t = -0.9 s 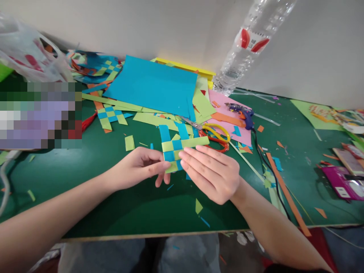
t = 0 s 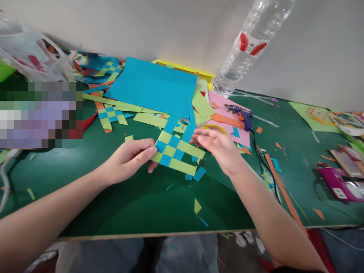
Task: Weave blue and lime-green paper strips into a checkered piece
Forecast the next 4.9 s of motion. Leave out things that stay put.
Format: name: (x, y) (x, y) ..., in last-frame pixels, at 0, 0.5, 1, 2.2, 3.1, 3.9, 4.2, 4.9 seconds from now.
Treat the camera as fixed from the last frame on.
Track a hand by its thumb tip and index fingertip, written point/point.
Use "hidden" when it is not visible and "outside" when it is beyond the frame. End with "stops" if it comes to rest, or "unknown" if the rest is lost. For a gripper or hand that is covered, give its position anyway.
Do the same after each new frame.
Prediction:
blue and lime-green woven paper piece: (172, 148) (172, 154) (170, 153) (170, 164) (171, 161) stops
left hand: (157, 148)/(150, 167) (162, 152)/(156, 167) (168, 160)/(161, 169) (165, 156)/(169, 152) (163, 149)/(164, 147) (165, 159)/(167, 143) (165, 158)/(168, 143) (163, 147)/(165, 147)
right hand: (196, 137)/(192, 133) (186, 151)/(188, 151) (187, 151)/(186, 147) (182, 156)/(184, 154) (183, 152)/(183, 153) (185, 149)/(186, 148) (185, 148)/(185, 148) (183, 149)/(183, 151)

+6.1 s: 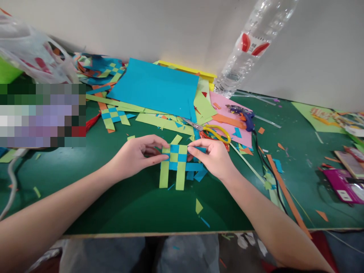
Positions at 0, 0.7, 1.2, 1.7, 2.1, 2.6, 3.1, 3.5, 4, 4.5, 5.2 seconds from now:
blue and lime-green woven paper piece: (173, 159) (174, 162) (175, 159) (174, 160) (173, 163) (172, 169) (173, 171) (172, 175) (172, 175) (173, 171) (172, 168)
left hand: (168, 157)/(166, 150) (168, 159)/(167, 156) (170, 159)/(170, 137) (168, 158)/(172, 143) (170, 154)/(172, 147) (169, 156)/(175, 154) (170, 159)/(173, 156) (171, 158)/(170, 161) (172, 160)/(171, 162) (171, 163)/(173, 159) (171, 157)/(174, 150)
right hand: (186, 148)/(186, 150) (184, 151)/(184, 149) (184, 153)/(185, 150) (183, 152)/(185, 152) (182, 156)/(182, 158) (179, 160)/(179, 160) (179, 160)/(180, 161) (177, 164)/(178, 164) (177, 164)/(177, 165) (179, 162)/(180, 163) (179, 159)/(179, 159)

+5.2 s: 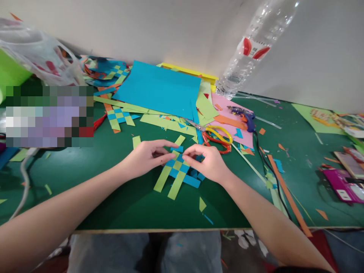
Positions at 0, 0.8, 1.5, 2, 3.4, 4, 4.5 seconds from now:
blue and lime-green woven paper piece: (177, 167) (170, 155) (170, 164) (170, 167) (166, 165) (161, 158) (161, 158)
left hand: (176, 156)/(177, 149) (169, 145)/(159, 154) (170, 150)/(166, 155) (170, 153)/(167, 157) (167, 151)/(169, 144) (159, 143)/(158, 144) (157, 140)/(159, 140)
right hand: (183, 158)/(183, 158) (177, 140)/(176, 137) (174, 151)/(173, 154) (172, 152)/(173, 157) (177, 152)/(176, 148) (183, 153)/(179, 135) (193, 136)/(182, 132)

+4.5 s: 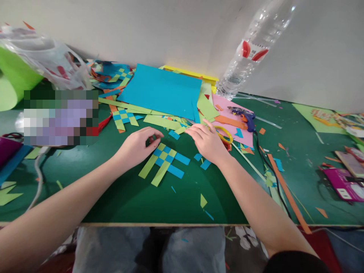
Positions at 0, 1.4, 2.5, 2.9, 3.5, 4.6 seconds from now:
blue and lime-green woven paper piece: (163, 157) (165, 156) (164, 145) (161, 139) (157, 132) (152, 123)
scissors with yellow and red handles: (217, 133) (217, 133) (217, 133) (208, 133) (209, 126) (201, 135)
left hand: (160, 140)/(162, 139) (167, 158)/(163, 145) (162, 139)/(159, 139) (158, 133)/(155, 133) (153, 126)/(150, 127) (147, 121)/(140, 121)
right hand: (195, 136)/(184, 132) (175, 155)/(174, 148) (188, 139)/(186, 137) (211, 136)/(214, 129) (211, 135)/(216, 126) (195, 145)/(199, 135)

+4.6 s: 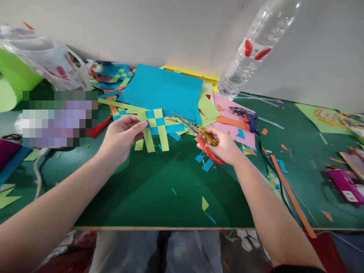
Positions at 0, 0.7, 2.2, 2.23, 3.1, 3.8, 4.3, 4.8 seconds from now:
blue and lime-green woven paper piece: (152, 124) (153, 125) (149, 120) (149, 120) (149, 120) (148, 118) (149, 120) (146, 118)
scissors with yellow and red handles: (202, 136) (200, 137) (201, 140) (201, 140) (202, 137) (197, 145) stops
left hand: (147, 122)/(140, 122) (148, 123)/(141, 122) (142, 120)/(135, 120) (142, 120)/(135, 120) (142, 119)/(135, 121) (143, 120)/(134, 121) stops
right hand: (196, 147)/(201, 136) (194, 146)/(199, 139) (198, 147)/(197, 136) (198, 147)/(197, 136) (200, 146)/(199, 137) (196, 154)/(192, 140) (198, 154)/(194, 142) (196, 155)/(192, 140)

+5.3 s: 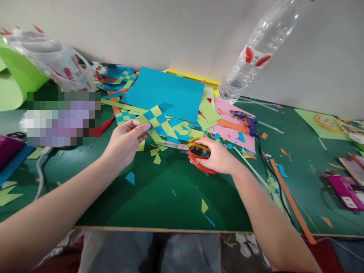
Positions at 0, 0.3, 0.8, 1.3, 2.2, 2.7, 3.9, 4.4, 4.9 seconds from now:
blue and lime-green woven paper piece: (155, 123) (155, 124) (154, 125) (165, 139) (174, 155) (173, 157) (174, 162) stops
scissors with yellow and red handles: (192, 151) (192, 152) (196, 150) (219, 127) (212, 134) (213, 132) (218, 136) stops
left hand: (150, 125)/(140, 128) (151, 125)/(140, 130) (150, 125)/(140, 128) (161, 133)/(156, 132) (173, 153)/(169, 146) (170, 149)/(167, 148) (171, 156)/(170, 154) (169, 156)/(169, 155) (169, 155)/(166, 156)
right hand: (192, 160)/(190, 144) (192, 161)/(189, 147) (197, 158)/(194, 146) (216, 131)/(221, 127) (212, 137)/(216, 131) (213, 137)/(219, 131) (179, 169)/(173, 155) stops

